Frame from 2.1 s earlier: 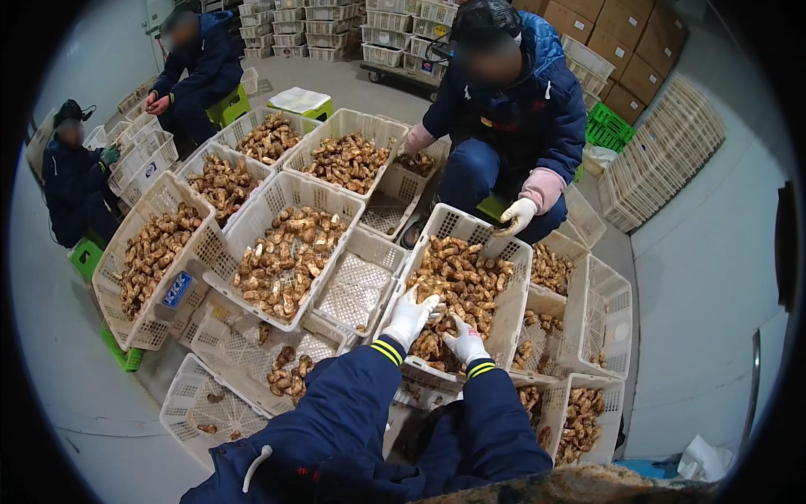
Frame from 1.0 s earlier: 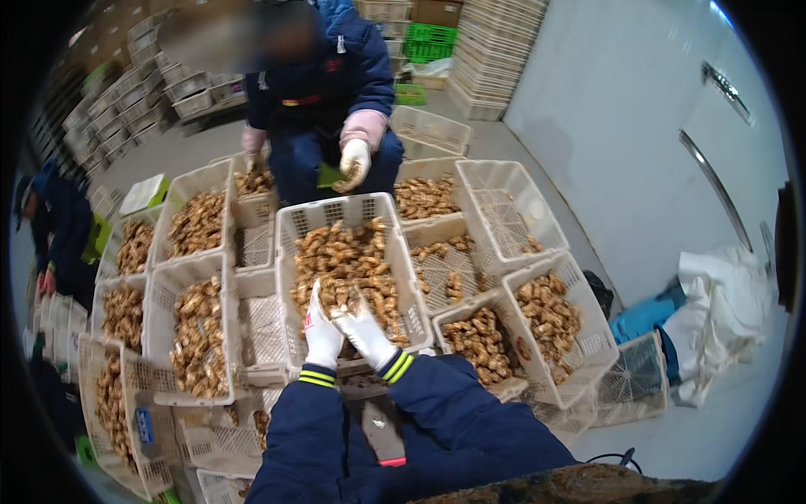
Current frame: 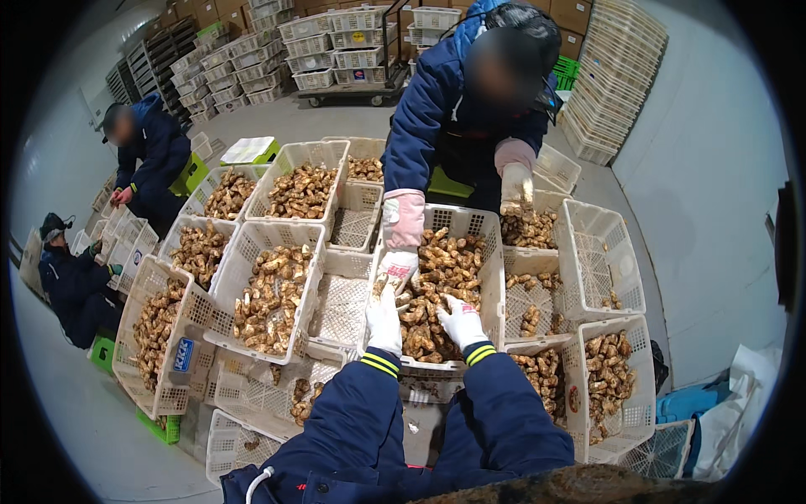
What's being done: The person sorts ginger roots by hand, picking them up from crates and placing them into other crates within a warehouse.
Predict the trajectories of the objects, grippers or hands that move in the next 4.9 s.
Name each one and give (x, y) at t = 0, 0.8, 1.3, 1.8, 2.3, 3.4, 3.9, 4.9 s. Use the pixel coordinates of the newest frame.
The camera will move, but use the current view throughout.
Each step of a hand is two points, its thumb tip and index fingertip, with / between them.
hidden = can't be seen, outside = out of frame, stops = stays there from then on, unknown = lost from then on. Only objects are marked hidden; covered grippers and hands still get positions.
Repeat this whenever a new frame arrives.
handful of ginger roots: (382, 287) (405, 293) (390, 300) (390, 302) (391, 299) (372, 297) stops
left hand: (387, 289)/(388, 282) (407, 293)/(413, 289) (396, 300)/(397, 294) (384, 289)/(391, 281) (392, 299)/(394, 286) (381, 303)/(376, 292) (376, 307)/(377, 290) (372, 312)/(374, 287)
right hand: (439, 308)/(446, 296) (418, 294)/(416, 280) (438, 301)/(441, 283) (423, 292)/(427, 276) (404, 295)/(408, 283) (427, 311)/(440, 289) (444, 298)/(451, 295) (437, 324)/(447, 317)

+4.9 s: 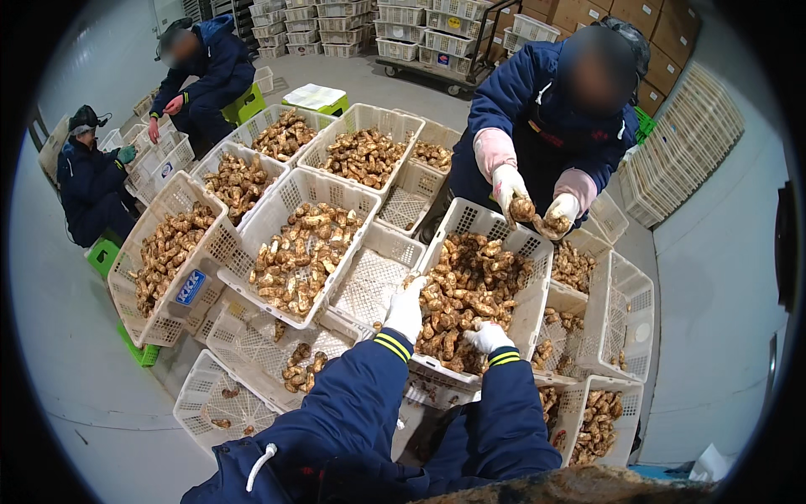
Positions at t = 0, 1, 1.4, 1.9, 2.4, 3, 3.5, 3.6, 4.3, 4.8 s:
knobby ginger root: hidden (500, 302) (481, 308) (456, 303) (539, 328) hidden hidden hidden hidden hidden
handful of ginger roots: (416, 283) (441, 299) (433, 290) (445, 292) (437, 292) (437, 293) (447, 297) (443, 296) (450, 301) (469, 307)
left hand: (410, 303)/(420, 279) (441, 315)/(452, 288) (431, 308)/(442, 286) (443, 288)/(450, 281) (420, 278)/(433, 277) (431, 280)/(442, 277) (433, 281)/(446, 280) (441, 282)/(452, 280) (463, 300)/(464, 303) (478, 312)/(480, 297)
right hand: (463, 332)/(473, 328) (494, 304)/(494, 295) (473, 309)/(476, 298) (445, 309)/(453, 293) (554, 321)/(548, 310) (498, 343)/(501, 341) (482, 360)/(489, 357) (487, 358)/(495, 354) (500, 334)/(502, 331) (492, 310)/(494, 312)

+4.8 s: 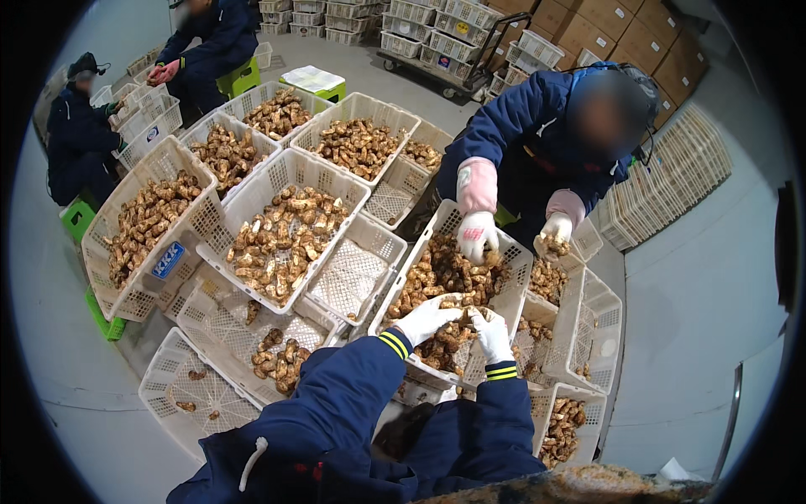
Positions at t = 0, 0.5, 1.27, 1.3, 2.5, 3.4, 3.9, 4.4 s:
handful of ginger roots: (451, 306) (448, 308) (430, 291) stops
left hand: (460, 312)/(462, 298) (454, 315)/(451, 296) (439, 293)/(437, 289) (440, 293)/(437, 288) (438, 292)/(432, 284) (449, 302)/(448, 288) (448, 298)/(445, 288) (445, 300)/(439, 283)
right hand: (471, 311)/(472, 314) (470, 316)/(470, 310) (446, 320)/(449, 309) (445, 321)/(446, 310) (488, 312)/(490, 307) (474, 300)/(472, 290) (470, 308)/(463, 302) (448, 318)/(465, 308)

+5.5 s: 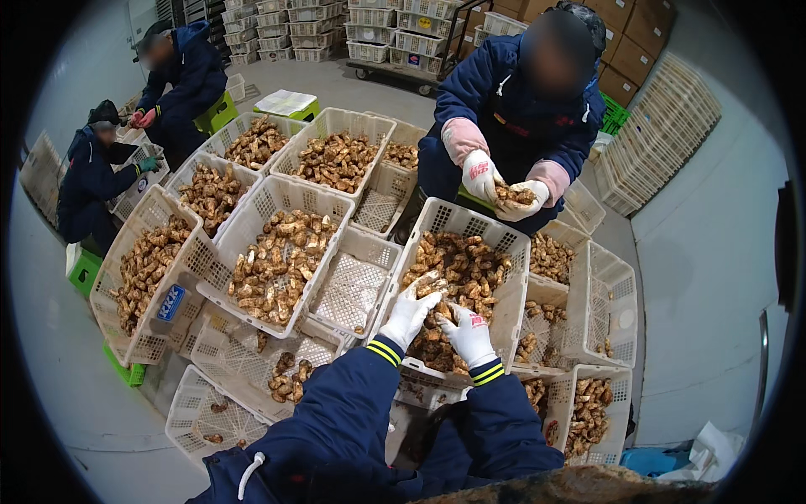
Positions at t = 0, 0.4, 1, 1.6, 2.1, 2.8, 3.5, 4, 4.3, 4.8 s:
handful of ginger roots: (429, 289) (424, 292) (427, 290) (413, 297) (428, 296) (424, 293) (421, 300) (416, 295) (412, 295) (419, 289)
left hand: (440, 294)/(440, 277) (430, 294)/(438, 284) (434, 300)/(438, 284) (414, 284)/(418, 280) (425, 294)/(430, 282) (427, 289)/(436, 284) (427, 313)/(435, 297) (409, 314)/(425, 295) (409, 308)/(419, 293) (420, 299)/(428, 288)
right hand: (441, 318)/(450, 303) (435, 313)/(450, 304) (453, 310)/(455, 293) (457, 323)/(469, 312) (468, 298)/(472, 287) (455, 308)/(457, 293) (427, 320)/(440, 299) (469, 307)/(477, 297) (451, 305)/(466, 291) (448, 301)/(453, 281)

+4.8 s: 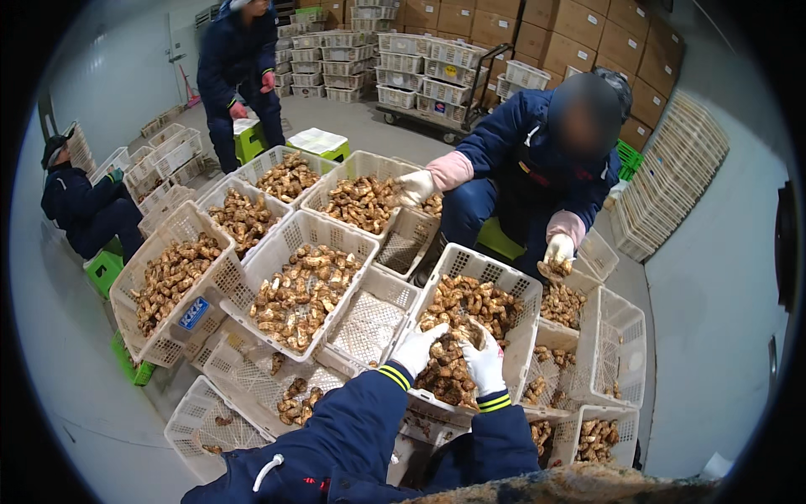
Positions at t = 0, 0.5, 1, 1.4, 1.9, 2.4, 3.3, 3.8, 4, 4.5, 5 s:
thick ginger root: (471, 334) (462, 346) (459, 343) (461, 334) (459, 334) (457, 334) (458, 333) (456, 332) (452, 333) (456, 329) (463, 323)
right hand: (462, 340)/(468, 322) (456, 351)/(457, 350) (456, 351)/(457, 352) (454, 345)/(460, 331) (458, 344)/(458, 333) (465, 338)/(452, 335) (456, 343)/(458, 332) (455, 344)/(456, 334) (451, 346)/(456, 334) (463, 337)/(448, 337) (468, 339)/(462, 332)

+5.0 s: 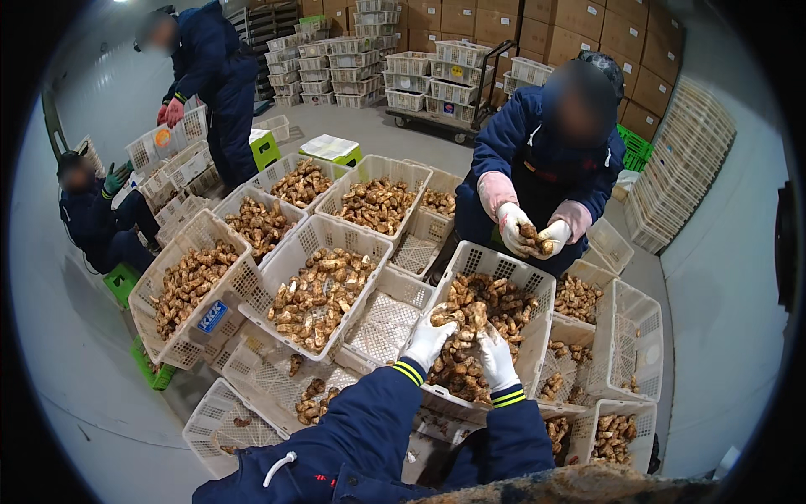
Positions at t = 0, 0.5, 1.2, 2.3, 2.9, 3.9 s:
handful of ginger roots: (445, 316) (449, 317) (454, 317) (446, 329) (446, 326) (465, 326)
thick ginger root: (477, 318) (471, 339) (476, 342) (483, 333) (468, 331) (484, 322)
left hand: (456, 323)/(453, 309) (461, 322)/(458, 310) (466, 323)/(462, 307) (452, 335)/(455, 325) (443, 348)/(451, 327) (471, 354)/(480, 326)
right hand: (483, 333)/(477, 327) (467, 349)/(470, 335) (471, 347)/(471, 343) (488, 335)/(480, 334) (452, 347)/(474, 324) (487, 335)/(496, 318)

